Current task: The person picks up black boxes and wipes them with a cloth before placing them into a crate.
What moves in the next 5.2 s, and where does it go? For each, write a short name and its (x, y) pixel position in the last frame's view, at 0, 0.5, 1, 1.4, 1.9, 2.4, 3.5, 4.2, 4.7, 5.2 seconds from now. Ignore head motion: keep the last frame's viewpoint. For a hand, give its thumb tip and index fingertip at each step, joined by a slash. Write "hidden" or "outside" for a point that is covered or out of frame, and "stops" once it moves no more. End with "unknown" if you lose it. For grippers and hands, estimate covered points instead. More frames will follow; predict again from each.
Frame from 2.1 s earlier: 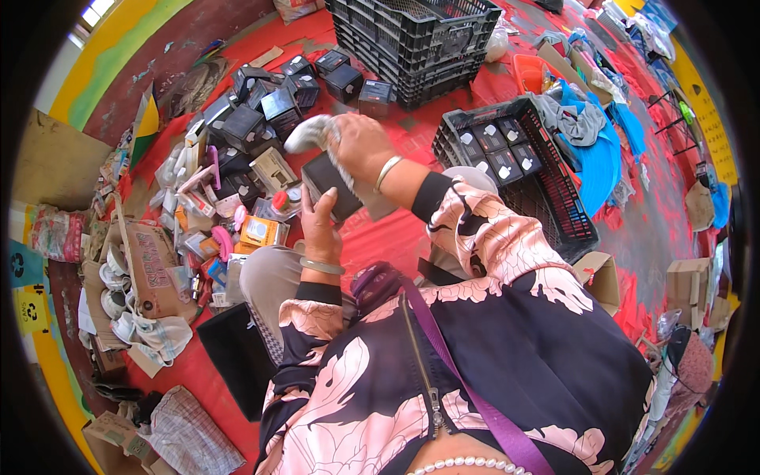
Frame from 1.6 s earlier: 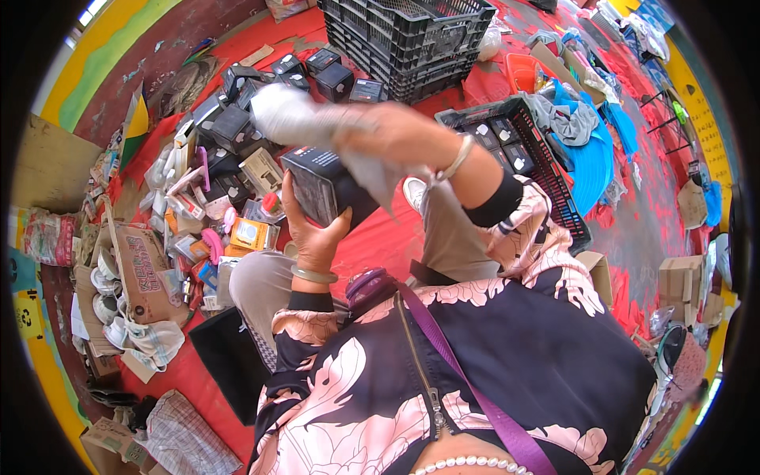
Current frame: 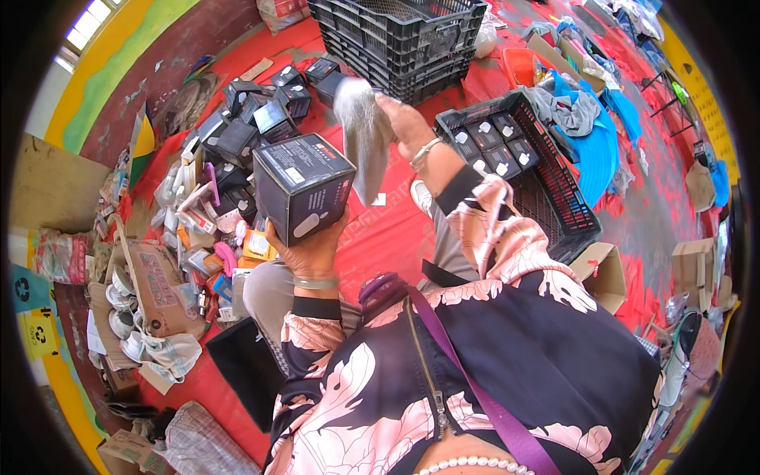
black product box: (303, 186) (308, 228) (287, 194) (311, 188) (341, 161) (350, 158) (334, 207) (329, 181) (298, 192) (268, 203)
light gray cloth: (361, 133) (296, 186) (366, 163) (319, 145) (373, 205) (383, 206) (286, 164) (347, 78) (321, 158) (310, 162)
left hand: (265, 225)/(294, 188) (282, 216)/(297, 192) (258, 219)/(286, 193) (302, 200)/(292, 189) (310, 200)/(284, 181) (312, 202)/(321, 184) (282, 216)/(316, 177) (275, 215)/(304, 178) (276, 216)/(290, 186) (270, 223)/(286, 192)
right hand: (372, 99)/(360, 107) (314, 235)/(293, 219) (376, 181)/(373, 178) (337, 156)/(324, 131) (369, 119)/(347, 129) (358, 136)/(343, 153) (316, 163)/(300, 135) (347, 81)/(340, 79) (280, 225)/(271, 205) (295, 264)/(297, 259)

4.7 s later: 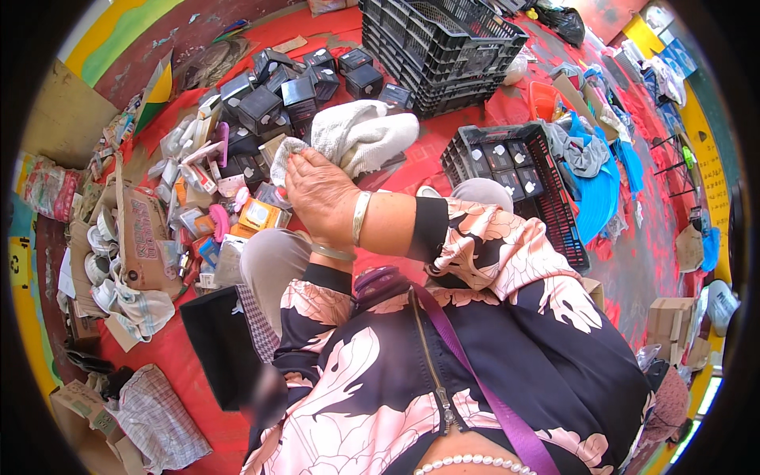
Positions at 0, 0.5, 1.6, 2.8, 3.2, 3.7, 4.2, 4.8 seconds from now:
black product box: (325, 163) (292, 167) (314, 180) (306, 150) (319, 156) (341, 204) (346, 164) (331, 161)
light gray cloth: (356, 137) (350, 135) (345, 141) (323, 200) (450, 110) (316, 172) (400, 130) (375, 183)
left hand: (299, 181)/(318, 156) (290, 187)/(312, 161) (290, 176)/(311, 151) (288, 194)/(301, 170) (299, 178)/(276, 161) (382, 205)/(340, 159) (337, 192)/(282, 155) (289, 182)/(315, 155)
right hand: (299, 192)/(294, 170) (310, 232)/(312, 227) (350, 124)/(329, 92) (348, 220)/(320, 208) (492, 85)/(476, 77) (333, 182)/(319, 147) (412, 102)/(392, 109) (377, 127)/(361, 131)

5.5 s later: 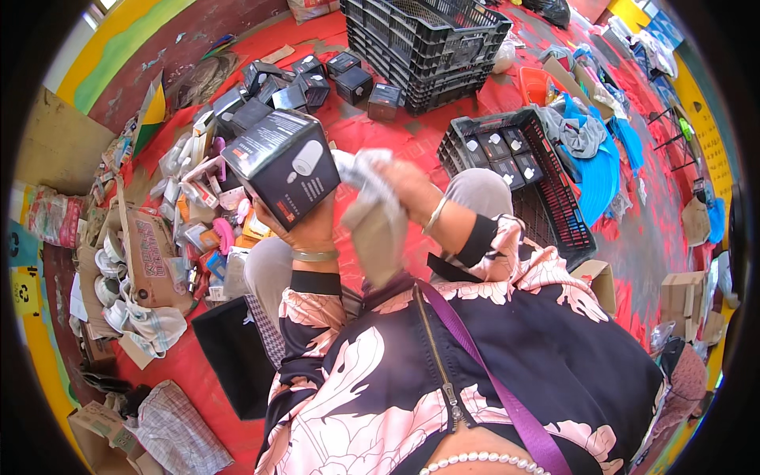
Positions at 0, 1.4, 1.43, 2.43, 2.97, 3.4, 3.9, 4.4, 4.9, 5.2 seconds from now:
black product box: (283, 166) (387, 125) (391, 125) (418, 141) (368, 204) (390, 184) (449, 138) (437, 123) (548, 169) (519, 210)
light gray cloth: (374, 208) (326, 170) (327, 174) (358, 218) (370, 232) (379, 242) (346, 216) (369, 216) (350, 196) (348, 212)
left hand: (253, 202)/(275, 160) (305, 177)/(294, 158) (302, 174)/(296, 158) (324, 171)/(340, 160) (322, 184)/(344, 173) (344, 185)/(366, 178) (332, 163)/(355, 150) (352, 169)/(377, 161) (330, 177)/(350, 172) (330, 189)/(347, 185)
right hand: (376, 159)/(363, 167) (454, 118)/(408, 112) (457, 118)/(412, 112) (444, 129)/(401, 126) (383, 201)/(379, 123) (387, 228)/(367, 156) (406, 192)/(392, 114) (411, 156)/(424, 93) (529, 184)/(558, 160) (501, 227)/(528, 208)

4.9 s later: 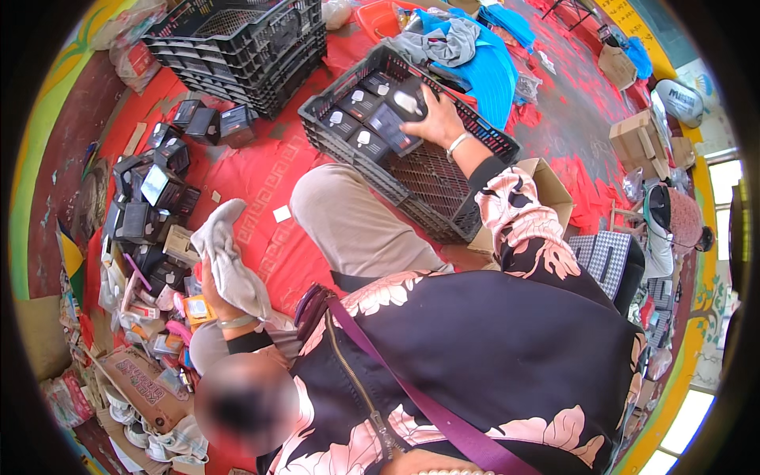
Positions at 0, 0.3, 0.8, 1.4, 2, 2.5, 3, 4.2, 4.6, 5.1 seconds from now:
black product box: (400, 115) (408, 163) (391, 169) hidden hidden hidden hidden (364, 124) stops
light gray cloth: (232, 261) (243, 271) (248, 275) (216, 248) (226, 200) (226, 213) (220, 207) (171, 233) (214, 173) (191, 201)
orange and white box: (199, 309) (199, 309) (199, 309) (199, 309) (206, 300) (202, 308) (157, 274) (185, 276) (202, 246) (187, 243)
left hand: (205, 258)/(219, 239) (215, 263)/(228, 248) (223, 266)/(235, 253) (178, 245)/(194, 215) (219, 299)/(225, 301) (208, 307)/(212, 305) (169, 284)/(167, 271) (187, 261)/(183, 234) (226, 259)/(213, 221) (205, 235)/(190, 226)
right hand: (402, 130)/(424, 86) (406, 180)/(424, 145) (399, 182)/(409, 155) (231, 263)/(179, 224) (226, 184)/(210, 180) (225, 194)/(210, 188) (216, 188)/(203, 184) (204, 253)/(177, 237) (211, 163)/(216, 155) (197, 189)/(195, 204)

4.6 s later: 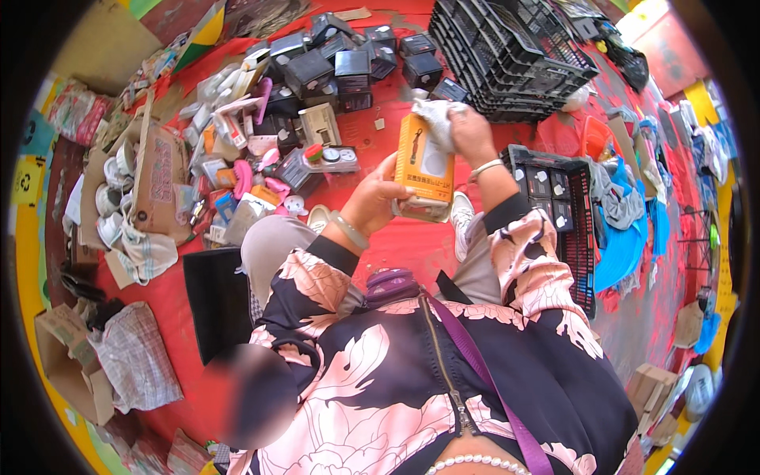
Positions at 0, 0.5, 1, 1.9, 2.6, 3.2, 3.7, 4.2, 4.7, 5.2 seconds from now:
light gray cloth: (437, 119) (415, 118) (419, 113) (468, 110) (580, 332) (592, 317) (602, 303) (474, 198) (461, 198) (454, 196)
orange and white box: (425, 166) (397, 144) (406, 150) (402, 114) (622, 319) hidden hidden hidden hidden hidden
timer in clear plastic packaging: (334, 158) (334, 158) (334, 158) (334, 158) (334, 158) (334, 158) (334, 158) (333, 160) (357, 133) (356, 148)
left hand: (409, 190)/(419, 152) (402, 153)/(387, 129) (384, 146)/(395, 145) (378, 140)/(396, 141) (536, 224)/(540, 218) (397, 200)/(398, 205) (323, 179)/(325, 185) (324, 170)/(326, 171) (342, 143)/(346, 141) (311, 167)/(274, 182)
right hand: (447, 112)/(451, 110) (435, 119)/(411, 123) (445, 112)/(435, 118) (478, 123)/(476, 109) (608, 333)/(606, 323) (527, 366)/(528, 370) (616, 286)/(621, 285) (479, 175)/(478, 167) (470, 174)/(469, 167) (464, 171)/(463, 166)

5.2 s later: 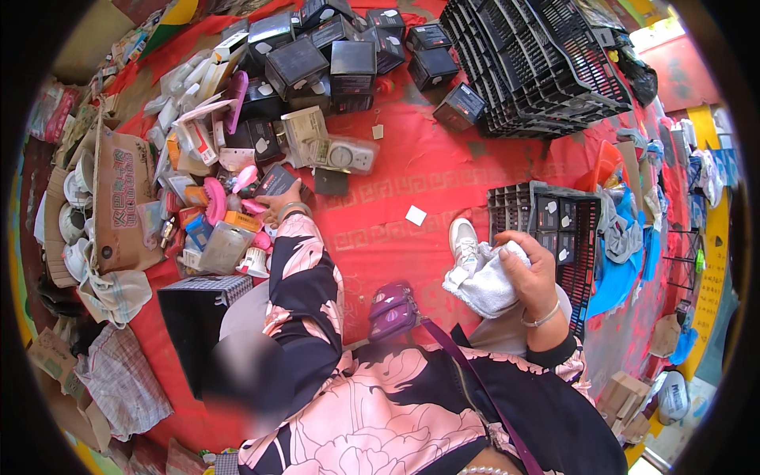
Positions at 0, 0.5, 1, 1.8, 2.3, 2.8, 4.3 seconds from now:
light gray cloth: (484, 280) (488, 282) (551, 201) (428, 192) (501, 152) (443, 158) (444, 211)
black product box: (279, 185) (289, 188) (334, 180) (380, 236) (429, 211) (425, 210) (419, 172)
left hand: (298, 181)/(254, 199) (296, 180)/(261, 205) (313, 177)/(295, 164) (397, 216)/(395, 185) (399, 210)/(390, 170) (396, 217)/(372, 163) (407, 207)/(416, 182)
right hand: (501, 253)/(499, 241) (507, 251)/(500, 240) (595, 209)/(578, 198) (428, 196)/(424, 153) (536, 154)/(514, 142) (461, 154)/(442, 153) (433, 241)/(449, 180)

